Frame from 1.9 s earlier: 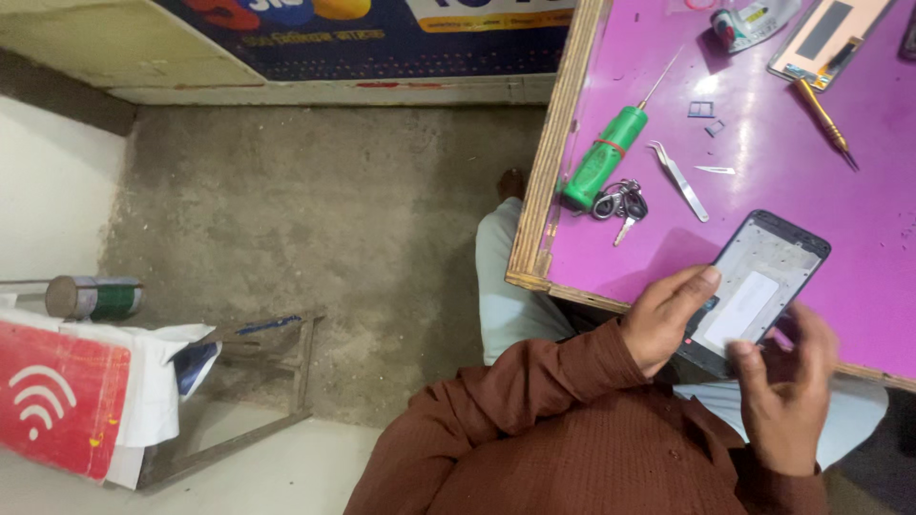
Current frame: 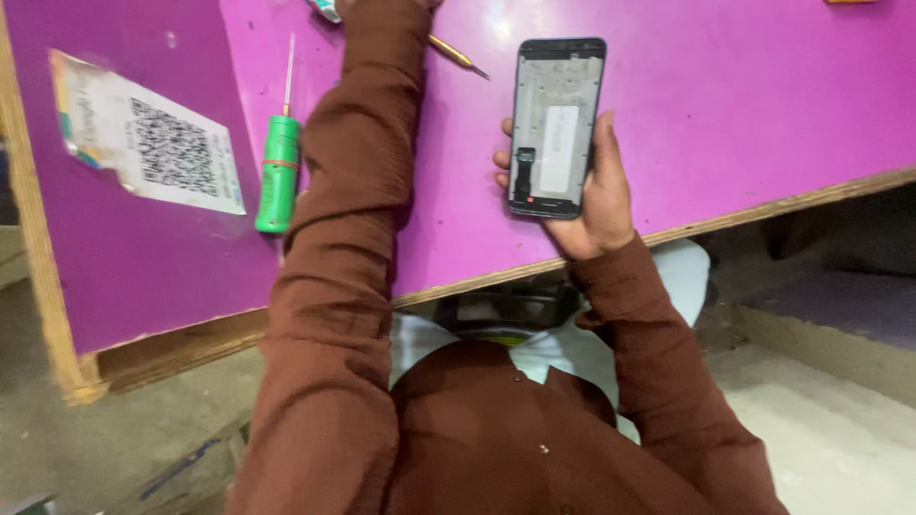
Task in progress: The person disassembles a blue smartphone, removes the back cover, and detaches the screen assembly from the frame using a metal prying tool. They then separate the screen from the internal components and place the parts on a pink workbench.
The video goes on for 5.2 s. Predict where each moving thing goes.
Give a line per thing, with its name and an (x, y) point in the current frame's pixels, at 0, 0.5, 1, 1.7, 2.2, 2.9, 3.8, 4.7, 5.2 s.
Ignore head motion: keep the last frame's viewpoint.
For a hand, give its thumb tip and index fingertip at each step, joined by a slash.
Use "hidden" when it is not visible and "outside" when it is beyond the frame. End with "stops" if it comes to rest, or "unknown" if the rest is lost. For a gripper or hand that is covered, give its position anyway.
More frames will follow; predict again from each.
blue smartphone frame: (554, 129) (563, 126) (561, 121) (518, 130) (545, 134) (539, 142) (557, 178) (562, 167) (566, 186)
phone screen panel with copper backing: hidden hidden hidden (448, 113) (451, 112) (480, 116) (537, 143) (494, 153) (493, 160)
right hand: (612, 116)/(527, 105) (622, 115)/(536, 101) (621, 118)/(535, 99) (542, 148)/(484, 115) (489, 174)/(496, 136) (497, 161)/(498, 145) (502, 162)/(507, 152) (510, 179)/(515, 160) (510, 198)/(517, 173)

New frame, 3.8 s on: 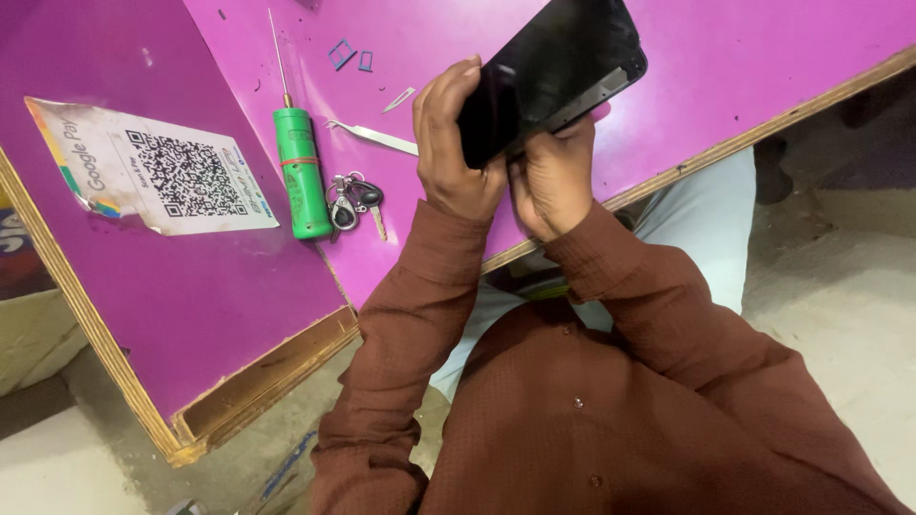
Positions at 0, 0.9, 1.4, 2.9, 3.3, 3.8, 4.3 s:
blue smartphone frame: (580, 107) (581, 93) (589, 113) (597, 133) (601, 132) (611, 132) (616, 127)
phone screen panel with copper backing: (547, 74) (499, 100) (501, 106) (482, 136) (484, 142) stops
left hand: (494, 121)/(470, 68) (538, 212)/(451, 71) (529, 236)/(432, 103) (534, 254)/(434, 117) (535, 261)/(438, 123) (540, 268)/(444, 126) (544, 267)/(437, 132)
right hand: (513, 107)/(516, 95) (524, 123)/(526, 100) (527, 144)/(530, 114) (528, 146)/(525, 115) (530, 148)/(530, 114) (533, 148)/(536, 116) (530, 149)/(528, 117)

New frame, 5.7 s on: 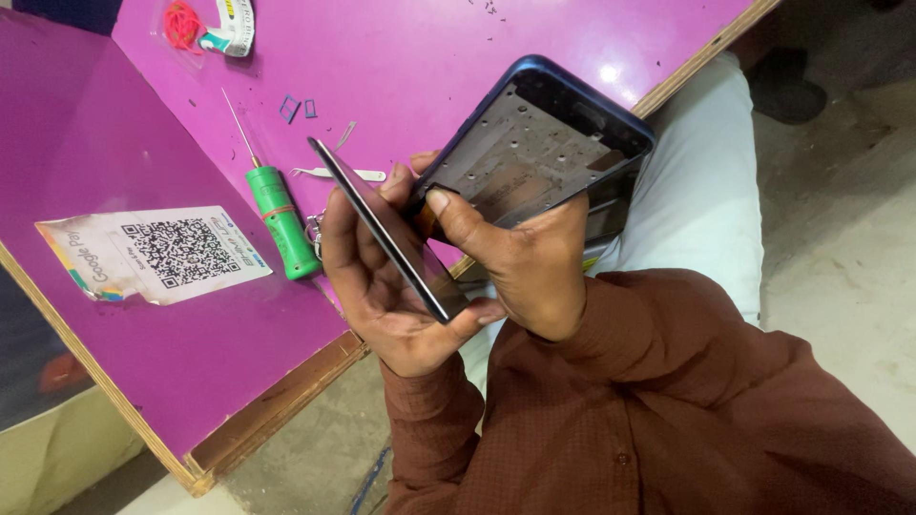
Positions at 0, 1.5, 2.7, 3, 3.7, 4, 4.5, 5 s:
blue smartphone frame: (530, 152) (482, 133) (496, 110) (496, 100) (491, 97) (503, 92) (511, 76) (509, 82)
phone screen panel with copper backing: (389, 229) (367, 168) (309, 177) (320, 174) (340, 157) (346, 149) (366, 130) (375, 122)
left hand: (481, 312)/(341, 204) (467, 277)/(338, 183) (311, 247)/(361, 162) (308, 241)/(369, 161) (388, 189)/(359, 161) (394, 178)/(321, 150) (436, 164)/(399, 141) (447, 148)/(401, 130)
right hand: (441, 196)/(433, 163) (424, 182)/(418, 149) (575, 48)/(457, 80) (572, 43)/(455, 82) (541, 95)/(472, 75) (550, 67)/(475, 67) (548, 97)/(499, 61) (525, 116)/(506, 41)

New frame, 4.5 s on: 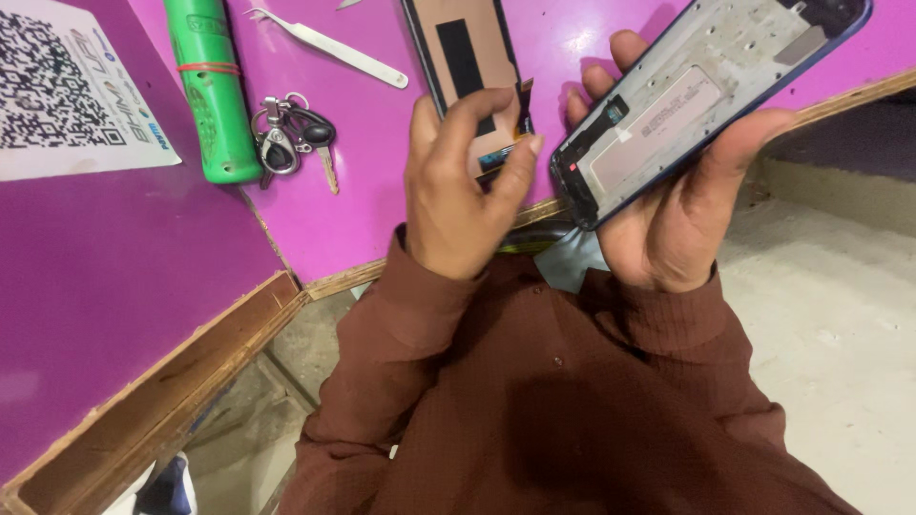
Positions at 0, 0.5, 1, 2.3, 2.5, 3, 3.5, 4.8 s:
blue smartphone frame: (701, 93) (704, 100) (662, 107) (679, 180) (651, 157) (569, 140) (595, 150) (637, 178)
phone screen panel with copper backing: (459, 54) (468, 47) (481, 50) (470, 59) (472, 53) (476, 44) (491, 52) (494, 60)
left hand: (531, 142)/(499, 92) (542, 126)/(505, 78) (539, 136)/(522, 100) (565, 117)/(552, 97) (566, 119)/(558, 95) (570, 134)/(547, 92) (562, 116)/(555, 102) (581, 145)/(571, 112)
right hand: (768, 149)/(670, 61) (751, 162)/(693, 43) (662, 194)/(648, 56) (660, 286)/(722, 105) (659, 266)/(726, 83) (598, 255)/(578, 64) (587, 198)/(624, 45) (623, 211)/(690, 72)

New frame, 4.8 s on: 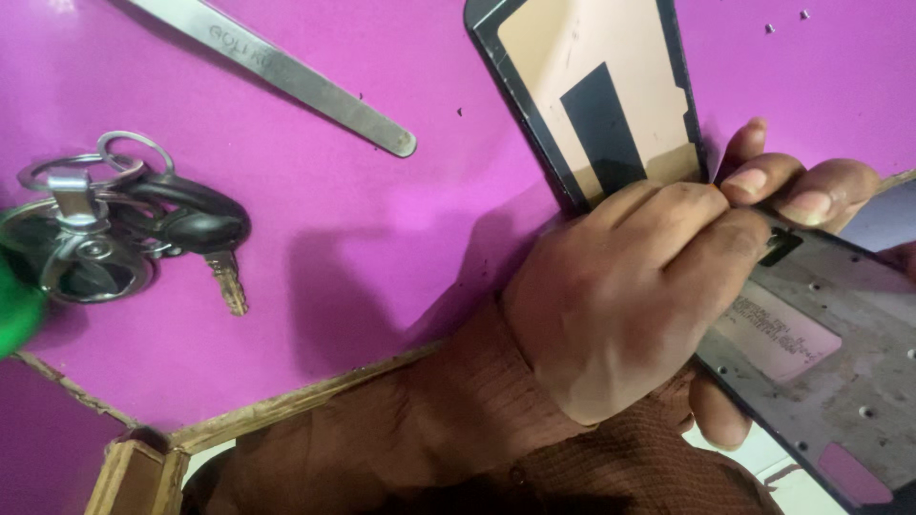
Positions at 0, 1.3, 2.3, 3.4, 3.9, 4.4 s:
blue smartphone frame: (837, 343) (833, 351) outside (795, 226) (790, 188) (790, 188)
phone screen panel with copper backing: (601, 103) (607, 98) (755, 282) outside (703, 489) outside
left hand: (760, 283)/(744, 226) (740, 292)/(720, 252) (667, 270)/(792, 169) outside/(679, 378) (720, 438)/(712, 344) (786, 400)/(771, 305)
right hand: (741, 333)/(892, 183) (769, 355)/outside outside (822, 325)/(804, 232) (874, 414)/outside outside

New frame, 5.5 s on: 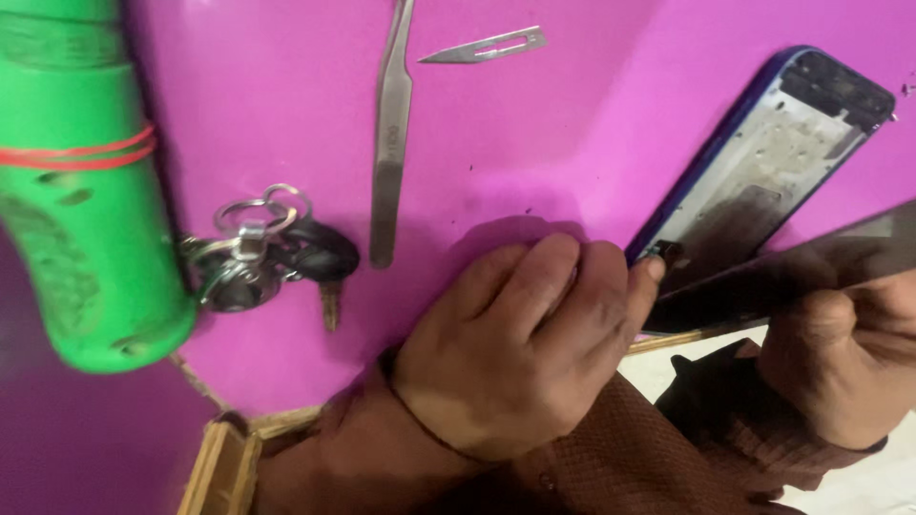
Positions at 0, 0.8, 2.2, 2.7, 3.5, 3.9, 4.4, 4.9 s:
phone screen panel with copper backing: (794, 275) (800, 305) (787, 286) (776, 227) (743, 190) (732, 189) (722, 172) (762, 197)
curved metal tweezers: (392, 114) (392, 114) (524, 129) (569, 321) (551, 291) (563, 269) (512, 169) (512, 169)
left hand: (625, 321)/(642, 259) (609, 296)/(646, 253) (567, 321)/(626, 281) (564, 331)/(584, 266) (629, 305)/(633, 280) (607, 278)/(641, 240) (690, 346)/(683, 253) (715, 293)/(739, 307)
right hand: (824, 308)/(779, 303) (824, 328)/(779, 317) (808, 296)/(788, 298) (773, 264)/(764, 286) (756, 226)/(736, 216) (754, 221)/(738, 225) (749, 203)/(732, 207) (757, 204)/(742, 217)

